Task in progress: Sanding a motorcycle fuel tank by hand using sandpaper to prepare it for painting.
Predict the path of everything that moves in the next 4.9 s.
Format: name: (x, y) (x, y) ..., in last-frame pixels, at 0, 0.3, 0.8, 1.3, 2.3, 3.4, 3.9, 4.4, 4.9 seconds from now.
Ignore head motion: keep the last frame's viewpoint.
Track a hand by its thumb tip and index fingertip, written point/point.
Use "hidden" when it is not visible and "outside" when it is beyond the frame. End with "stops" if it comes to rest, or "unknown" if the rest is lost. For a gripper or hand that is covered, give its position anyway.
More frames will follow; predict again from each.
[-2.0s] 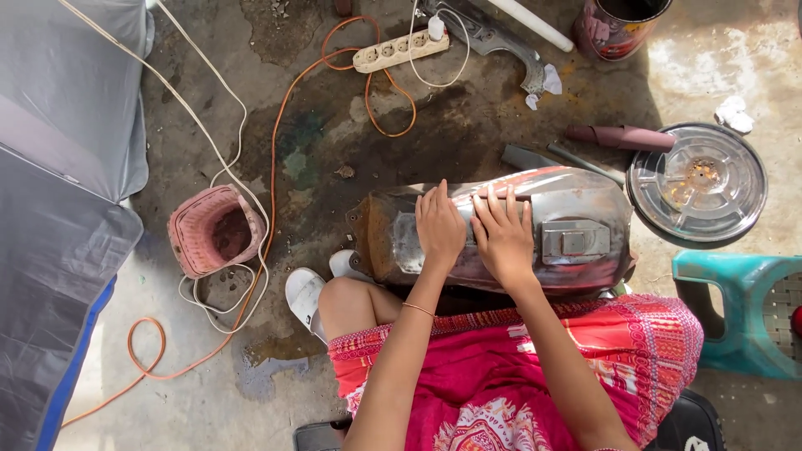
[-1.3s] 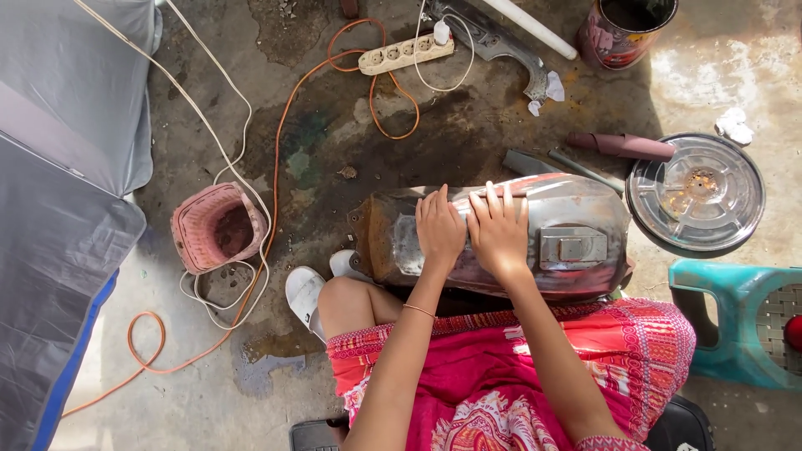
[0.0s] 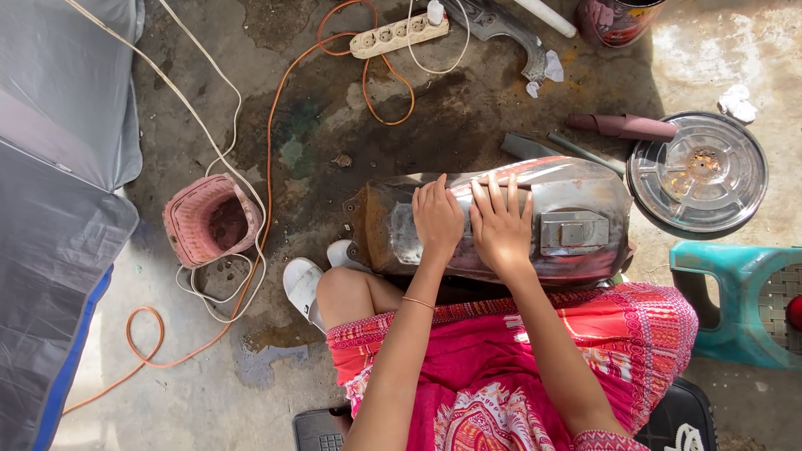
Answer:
right hand: (472, 206)/(473, 183) (471, 179)/(471, 173) (468, 217)/(471, 190) (464, 188)/(466, 175) (467, 178)/(470, 172) (471, 193)/(472, 177) (468, 204)/(471, 181) (468, 207)/(473, 185) (468, 196)/(472, 181)

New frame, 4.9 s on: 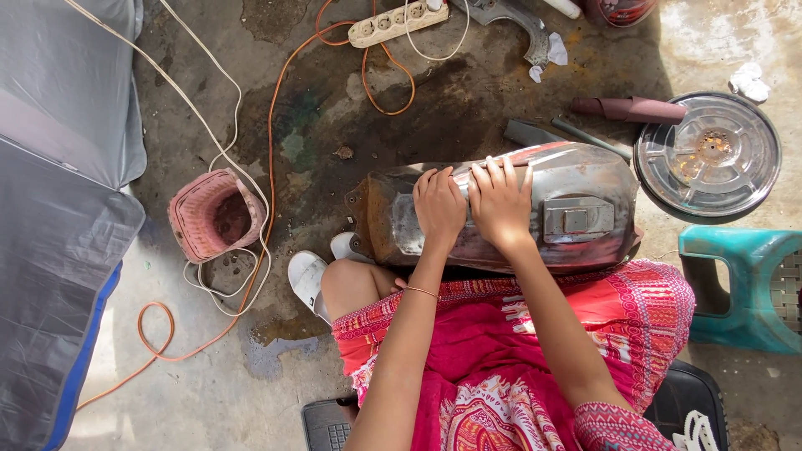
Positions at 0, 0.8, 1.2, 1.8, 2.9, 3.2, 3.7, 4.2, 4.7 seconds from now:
folded dark sandpaper piece: (501, 177) (501, 183) (509, 168) (515, 170) (517, 168) (511, 179) (500, 173) (500, 186) (497, 173)
right hand: (469, 184)/(473, 168) (470, 194)/(475, 170) (481, 162)/(488, 156) (486, 165)/(495, 155) (491, 162)/(494, 158) (480, 186)/(486, 167) (469, 174)/(475, 166) (471, 201)/(471, 177) (468, 173)/(470, 167)

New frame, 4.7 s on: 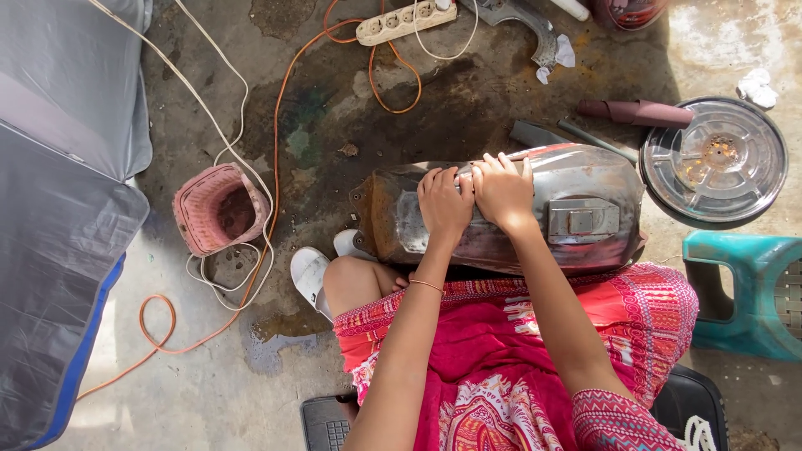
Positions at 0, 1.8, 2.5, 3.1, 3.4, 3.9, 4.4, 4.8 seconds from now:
folded dark sandpaper piece: (503, 173) (509, 171) (505, 187) (503, 175) (501, 191) (499, 171) (500, 190) (502, 172)
right hand: (473, 172)/(475, 166) (481, 171)/(494, 163) (476, 198)/(488, 172) (475, 181)/(479, 166) (473, 207)/(478, 178) (471, 169)/(472, 163) (473, 207)/(474, 179) (473, 170)/(475, 163)

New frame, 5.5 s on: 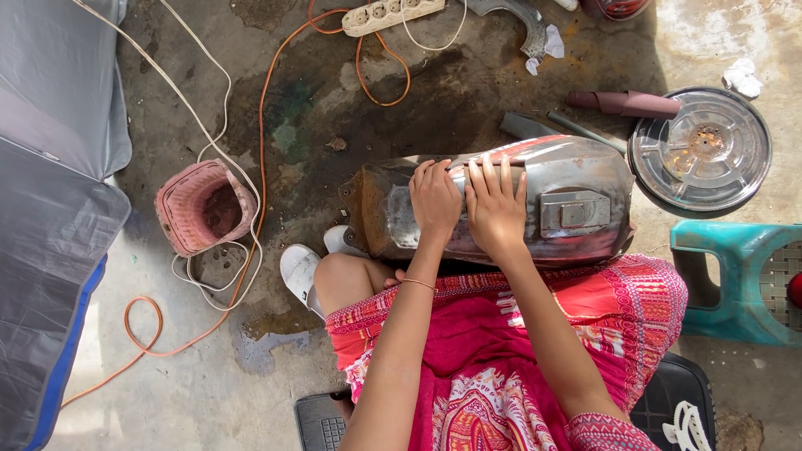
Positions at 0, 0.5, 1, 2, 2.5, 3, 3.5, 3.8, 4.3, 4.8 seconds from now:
right hand: (467, 187)/(470, 163) (467, 168)/(467, 157) (467, 180)/(468, 164) (465, 181)/(469, 164) (468, 176)/(468, 160) (466, 186)/(466, 166) (465, 174)/(467, 162) (465, 204)/(465, 175) (461, 166)/(463, 159) (465, 202)/(465, 173)

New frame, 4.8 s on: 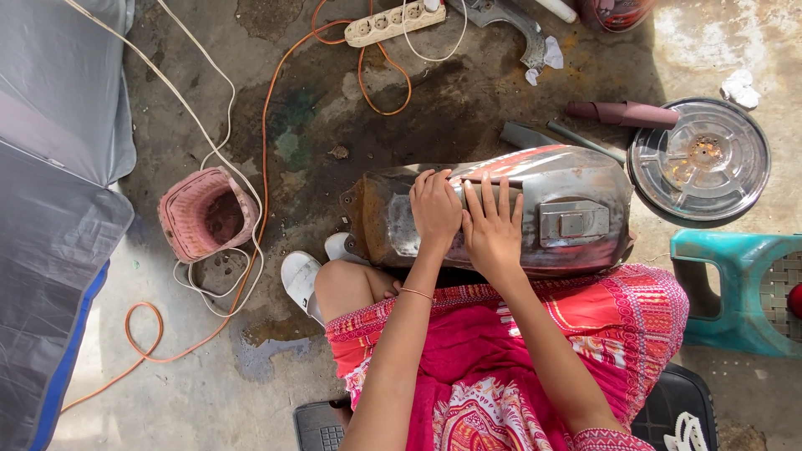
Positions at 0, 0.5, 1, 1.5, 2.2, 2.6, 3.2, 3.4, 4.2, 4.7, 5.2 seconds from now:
folded dark sandpaper piece: (494, 193) (487, 174) (495, 193) (494, 174) (494, 181) (495, 173) (495, 183) (495, 174) (501, 185) (502, 171) (505, 177)
right hand: (464, 209)/(464, 180) (459, 172)/(460, 167) (465, 209)/(465, 181) (465, 173)/(468, 166) (466, 191)/(467, 171) (464, 172)/(466, 163) (465, 196)/(467, 174) (464, 174)/(468, 167) (469, 198)/(477, 173) (472, 172)/(486, 151) (475, 177)/(487, 159)

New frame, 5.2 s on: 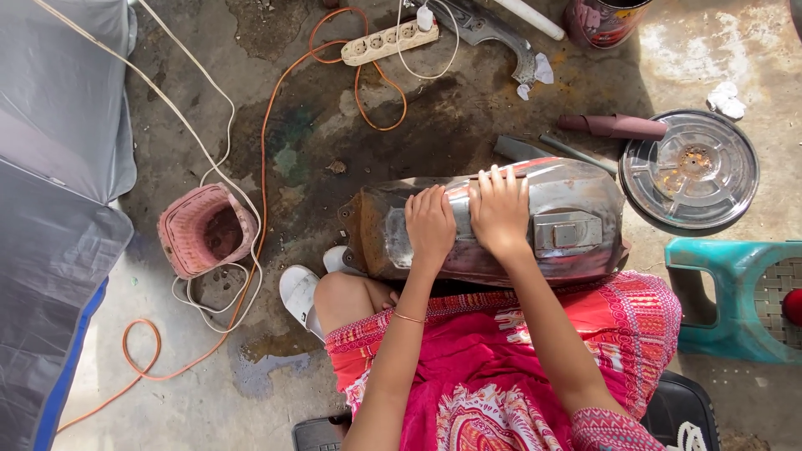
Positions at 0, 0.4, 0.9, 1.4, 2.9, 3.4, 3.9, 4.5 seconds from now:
folded dark sandpaper piece: (499, 189) (503, 184) (492, 190) (491, 192) (479, 186) (485, 197) (488, 187) (494, 191)
right hand: (470, 190)/(481, 172) (476, 182)/(487, 170) (463, 193)/(473, 177) (462, 201)/(470, 182) (449, 185)/(452, 182) (458, 207)/(458, 187) (461, 185)/(461, 179) (462, 193)/(467, 179)

